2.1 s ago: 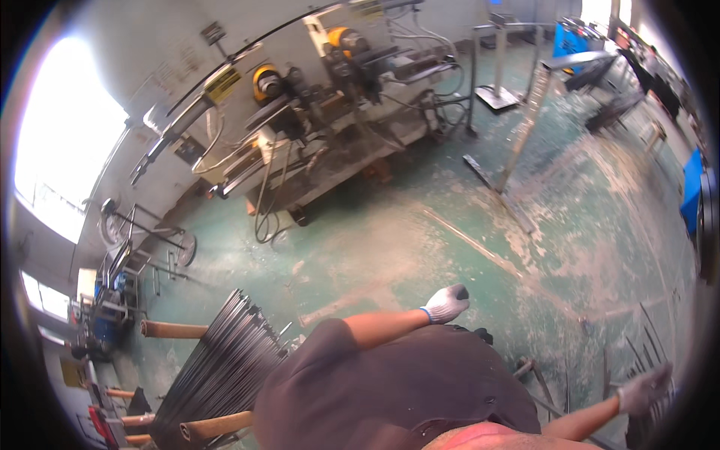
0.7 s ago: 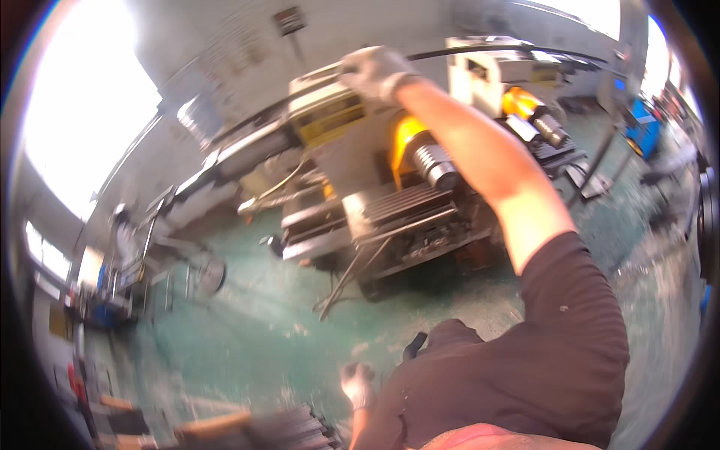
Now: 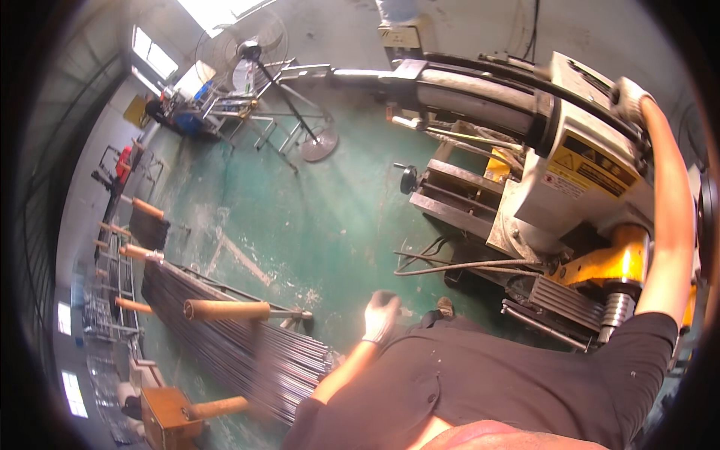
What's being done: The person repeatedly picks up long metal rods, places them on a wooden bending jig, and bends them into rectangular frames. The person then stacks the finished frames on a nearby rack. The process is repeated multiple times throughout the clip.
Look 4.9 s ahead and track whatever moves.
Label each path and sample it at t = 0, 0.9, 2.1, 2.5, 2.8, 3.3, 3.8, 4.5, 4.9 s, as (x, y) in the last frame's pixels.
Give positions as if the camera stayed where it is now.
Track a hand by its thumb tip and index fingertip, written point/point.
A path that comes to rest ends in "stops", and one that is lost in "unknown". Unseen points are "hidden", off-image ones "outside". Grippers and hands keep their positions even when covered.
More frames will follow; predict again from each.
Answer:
long metal hex key: hidden (405, 113) (314, 99) (334, 92) (341, 121) (330, 118) (320, 101) (323, 88) (322, 87)
dark threaded stop collar: (407, 77) (407, 77) (407, 77) (407, 77) (407, 77) (330, 87) (326, 62) (334, 50) (334, 49)
left hand: (396, 301)/(394, 298) (334, 209)/(338, 208) (318, 97)/(325, 102) (333, 92)/(337, 97) (334, 106)/(335, 116) (324, 61)/(335, 81) (322, 68)/(333, 79) (320, 58)/(334, 75) (322, 57)/(334, 73)
right hand: (611, 114)/(612, 110) (385, 135)/(392, 134) (331, 99)/(328, 106) (335, 104)/(341, 108) (345, 137)/(347, 138) (337, 114)/(341, 114) (316, 101)/(320, 100) (318, 87)/(320, 84) (318, 87)/(320, 84)

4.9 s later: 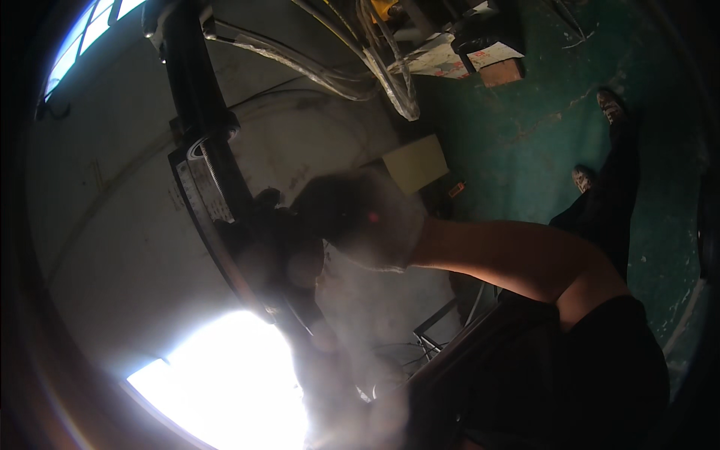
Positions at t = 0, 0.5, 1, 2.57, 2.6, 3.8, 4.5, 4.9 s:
long metal hex key: (306, 213) (305, 209) (304, 211) hidden hidden hidden (334, 195) (319, 240)
dark threaded stop collar: (257, 229) (254, 229) (252, 231) (288, 213) (286, 207) (269, 212) (261, 227) (250, 234)
left hand: (220, 226)/(264, 194) (222, 227)/(263, 200) (232, 230)/(269, 203) (275, 205)/(292, 184) (273, 204)/(289, 182) (301, 200)/(309, 179) (293, 219)/(292, 189) (303, 210)/(277, 182)
right hand: (314, 227)/(300, 220) (308, 216)/(301, 212) (310, 220)/(300, 213) (343, 169)/(340, 166) (340, 166)/(338, 164) (301, 134)/(312, 133) (305, 206)/(306, 186) (269, 208)/(271, 202)

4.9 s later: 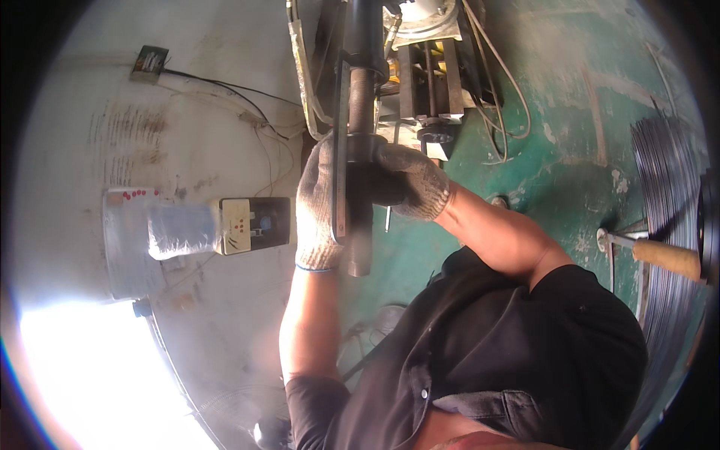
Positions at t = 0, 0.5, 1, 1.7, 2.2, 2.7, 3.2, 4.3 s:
long metal hex key: (391, 191) (440, 159) (420, 187) (412, 198) (396, 187) (356, 176) (354, 176) hidden
dark threaded stop collar: (362, 153) (357, 157) (353, 163) (348, 154) (348, 154) (348, 159) (372, 149) (355, 159)
left hand: (363, 170)/(350, 139) (346, 162)/(349, 174) (323, 188)/(327, 187) (402, 234)/(406, 235) (323, 232)/(332, 221) (289, 163)/(283, 157) (315, 178)/(311, 176) (308, 182)/(295, 180)
right hand: (379, 147)/(342, 149) (428, 171)/(436, 168) (433, 194)/(429, 193) (409, 241)/(406, 233) (398, 170)/(387, 181) (361, 161)/(355, 178) (362, 180)/(355, 180) (339, 186)/(332, 194)

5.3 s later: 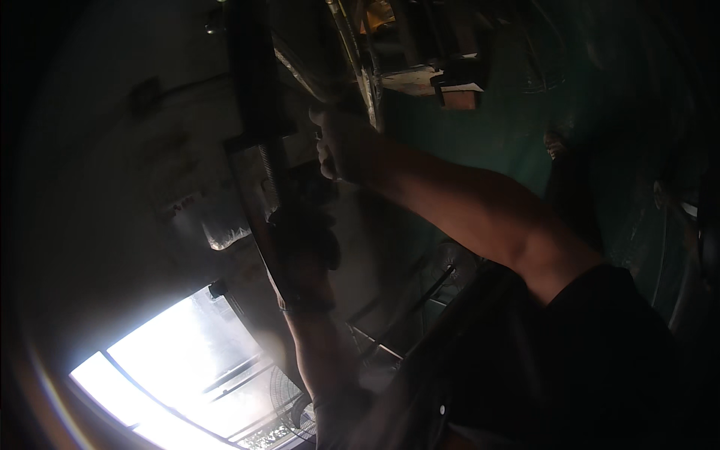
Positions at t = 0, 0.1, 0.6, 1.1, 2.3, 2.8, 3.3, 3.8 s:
long metal hex key: hidden hidden hidden hidden (299, 158) (280, 177) (421, 97) (462, 120)
dark threaded stop collar: (290, 223) (290, 226) (299, 219) (295, 225) (307, 223) (308, 223) (295, 229) (308, 207)
left hand: (272, 208)/(302, 199) (287, 213)/(302, 204) (331, 213)/(302, 187) (321, 213)/(312, 191) (328, 220)/(319, 209) (310, 210)/(317, 195) (292, 212)/(326, 198) (293, 189)/(322, 191)
right hand: (315, 121)/(325, 133) (322, 118)/(321, 128) (313, 101)/(321, 117) (336, 87)/(332, 105) (277, 194)/(287, 184) (264, 206)/(268, 193) (413, 107)/(389, 47) (469, 147)/(480, 140)

